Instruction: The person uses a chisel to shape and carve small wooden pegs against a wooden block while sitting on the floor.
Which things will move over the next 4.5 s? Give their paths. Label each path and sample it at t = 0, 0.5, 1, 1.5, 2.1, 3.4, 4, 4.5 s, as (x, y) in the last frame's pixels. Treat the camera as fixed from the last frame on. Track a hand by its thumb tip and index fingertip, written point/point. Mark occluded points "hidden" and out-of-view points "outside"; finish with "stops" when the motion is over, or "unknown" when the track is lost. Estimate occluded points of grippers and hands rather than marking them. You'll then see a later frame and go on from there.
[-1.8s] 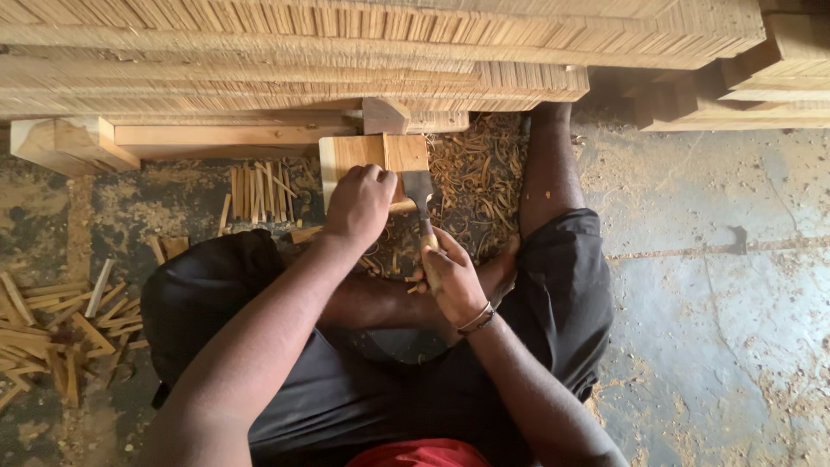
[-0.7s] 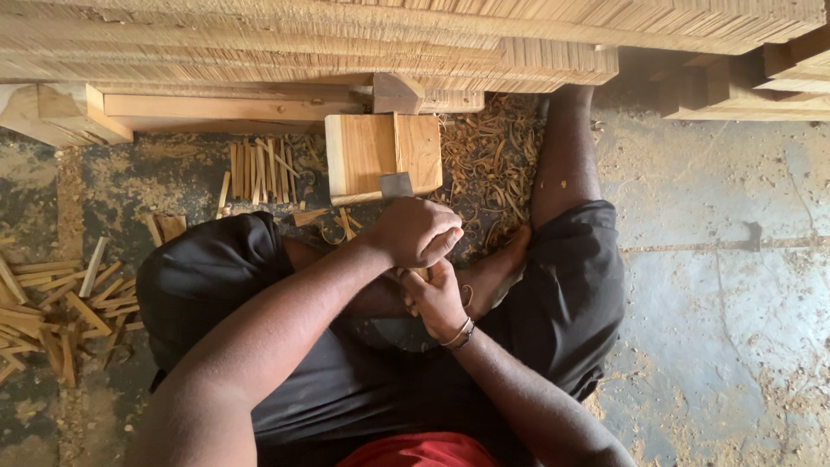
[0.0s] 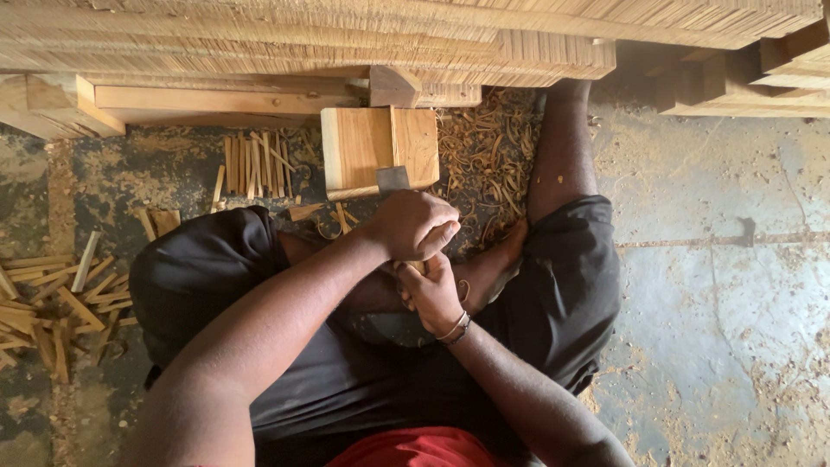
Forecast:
wide-blade chisel with wooden handle: (402, 218) (409, 158) (457, 172) (440, 183) (435, 187) (402, 178) (397, 149) (444, 148)
left hand: (455, 230)/(446, 227) (466, 150)/(458, 148) (446, 160)/(440, 154) (395, 160)/(386, 156) (398, 152)/(390, 141) (456, 192)/(438, 194) (440, 134)/(427, 140) (358, 105)/(353, 96)
right hand: (398, 263)/(399, 259) (407, 196)/(409, 199) (446, 215)/(466, 173) (430, 225)/(448, 178) (426, 226)/(441, 180) (399, 223)/(400, 217) (386, 187)/(386, 171) (423, 193)/(453, 142)

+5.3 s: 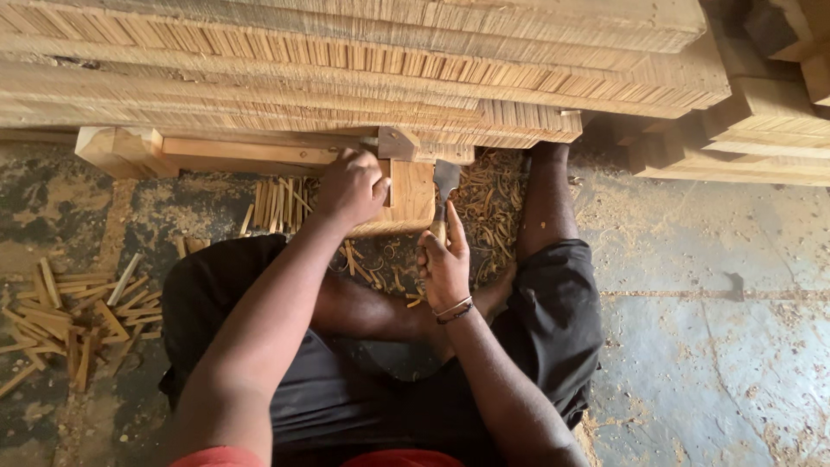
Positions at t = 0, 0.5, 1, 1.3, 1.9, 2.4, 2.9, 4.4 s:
wide-blade chisel with wooden handle: (441, 209) (439, 210) (434, 211) (432, 212) (421, 221) (415, 250) (398, 248) (436, 216)
left hand: (388, 181)/(373, 183) (392, 244)/(397, 245) (386, 197)/(393, 186) (380, 200)/(382, 196) (395, 202)/(389, 191) (439, 255)/(433, 259) (429, 259)/(422, 256) (458, 223)/(461, 220)
right hand: (424, 236)/(450, 203) (424, 235)/(447, 203) (418, 240)/(442, 207) (416, 240)/(440, 208) (409, 249)/(427, 214) (404, 291)/(410, 268) (390, 288)/(394, 279) (419, 255)/(426, 235)

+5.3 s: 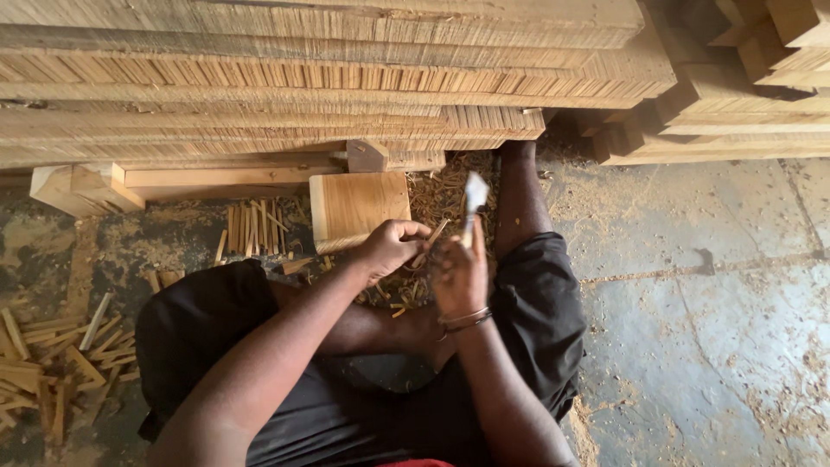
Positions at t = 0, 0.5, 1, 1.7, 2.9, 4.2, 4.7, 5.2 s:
wide-blade chisel with wooden handle: (469, 221) (428, 229) (415, 234) (405, 242) (383, 257) (388, 247) (386, 245) (386, 214)
thin wooden peg: (431, 241) (373, 194) (362, 192) (368, 194) (363, 183) stops
left hand: (429, 245)/(433, 236) (362, 197)/(362, 191) (346, 207)/(347, 211) (370, 214)/(366, 211) (424, 253)/(413, 259) (431, 260)/(421, 264) (426, 247)/(410, 251) (427, 209)/(411, 218)
right hand: (453, 243)/(475, 214) (416, 259)/(433, 224) (406, 262)/(420, 228) (397, 271)/(411, 234) (378, 297)/(378, 286) (387, 288)/(390, 282) (384, 283)/(382, 272) (379, 248)/(381, 247)

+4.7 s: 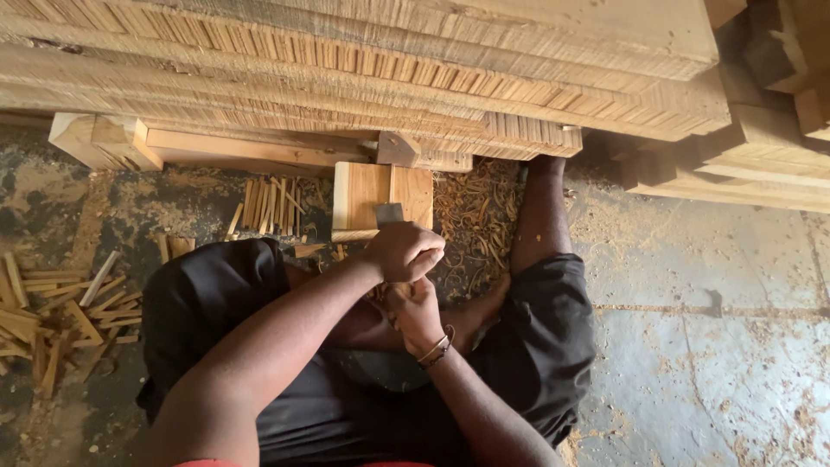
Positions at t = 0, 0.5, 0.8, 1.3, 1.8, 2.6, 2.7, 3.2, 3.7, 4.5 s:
wide-blade chisel with wooden handle: (398, 249) (402, 218) (404, 224) (403, 227) (422, 212) (429, 227) (423, 231) (420, 235) (413, 270) (394, 239)
left hand: (440, 258)/(422, 259) (447, 219)/(427, 225) (450, 222)/(432, 228) (446, 227)/(436, 232) (395, 165)/(404, 167) (380, 206)/(382, 196) (376, 205)/(379, 199) (383, 209)/(379, 204) (428, 241)/(427, 240) (441, 234)/(437, 235)
right hand: (391, 289)/(391, 277) (391, 251)/(393, 250) (395, 256)/(395, 250) (395, 267)/(396, 252) (409, 248)/(427, 206) (425, 252)/(432, 222) (418, 255)/(428, 225) (411, 259)/(424, 227) (403, 299)/(418, 258) (390, 277)/(392, 270)

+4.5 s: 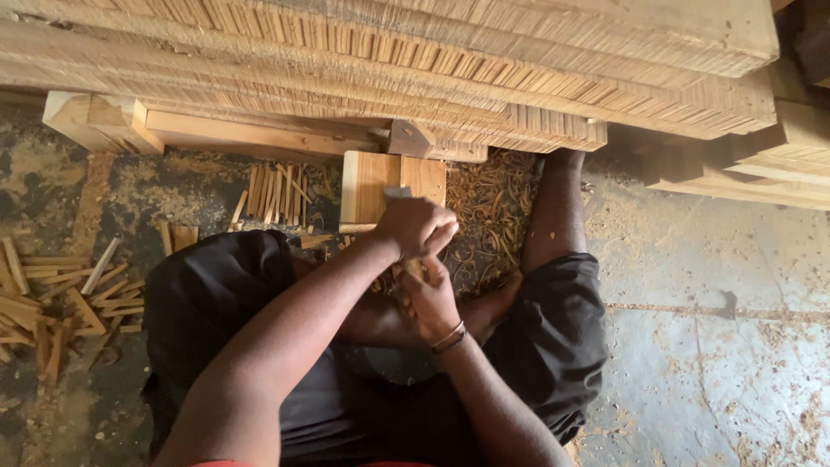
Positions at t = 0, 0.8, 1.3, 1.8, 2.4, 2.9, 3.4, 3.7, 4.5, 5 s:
wide-blade chisel with wooden handle: (406, 232) (450, 207) (459, 230) (450, 232) (431, 235) (409, 252) (409, 212) (408, 198) (468, 208) (434, 217)
left hand: (455, 228)/(450, 229) (469, 259)/(463, 259) (420, 186)/(406, 166) (397, 191)/(393, 184) (405, 191)/(414, 166) (459, 256)/(440, 262) (459, 214)/(433, 222) (459, 191)/(438, 198) (393, 198)/(391, 187) (402, 196)/(399, 184)
right hand: (401, 272)/(404, 264) (433, 249)/(445, 238) (437, 257)/(467, 226) (434, 258)/(460, 225) (414, 268)/(437, 231) (400, 292)/(402, 285) (398, 250)/(400, 247) (394, 230)/(396, 225) (449, 230)/(473, 198) (420, 249)/(439, 209)

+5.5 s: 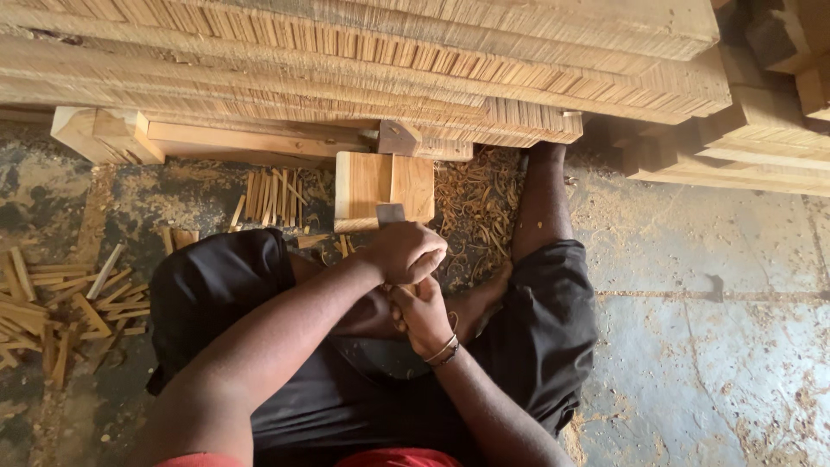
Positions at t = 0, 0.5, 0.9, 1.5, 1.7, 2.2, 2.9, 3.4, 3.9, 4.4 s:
wide-blade chisel with wooden handle: (398, 249) (400, 232) (395, 194) (476, 184) (477, 194) (408, 219) (463, 207) (416, 197) (410, 201) (393, 213)
thin wooden peg: (392, 178) (392, 178) (391, 173) (390, 166) (414, 184) (432, 177) (412, 179) (291, 158) hidden hidden
left hand: (443, 257)/(429, 261) (443, 238)/(433, 238) (438, 190)/(422, 197) (394, 174)/(378, 163) (399, 185)/(400, 184) (428, 190)/(429, 167) (414, 165)/(415, 142) (282, 169)/(284, 166) (287, 166)/(270, 161) (76, 219)/(82, 221)
right hand: (391, 287)/(393, 280) (394, 270)/(394, 267) (387, 228)/(388, 220) (464, 219)/(483, 175) (462, 219)/(483, 186) (393, 246)/(421, 206) (443, 229)/(467, 205) (412, 236)/(420, 199) (407, 233)/(417, 200) (386, 240)/(393, 211)

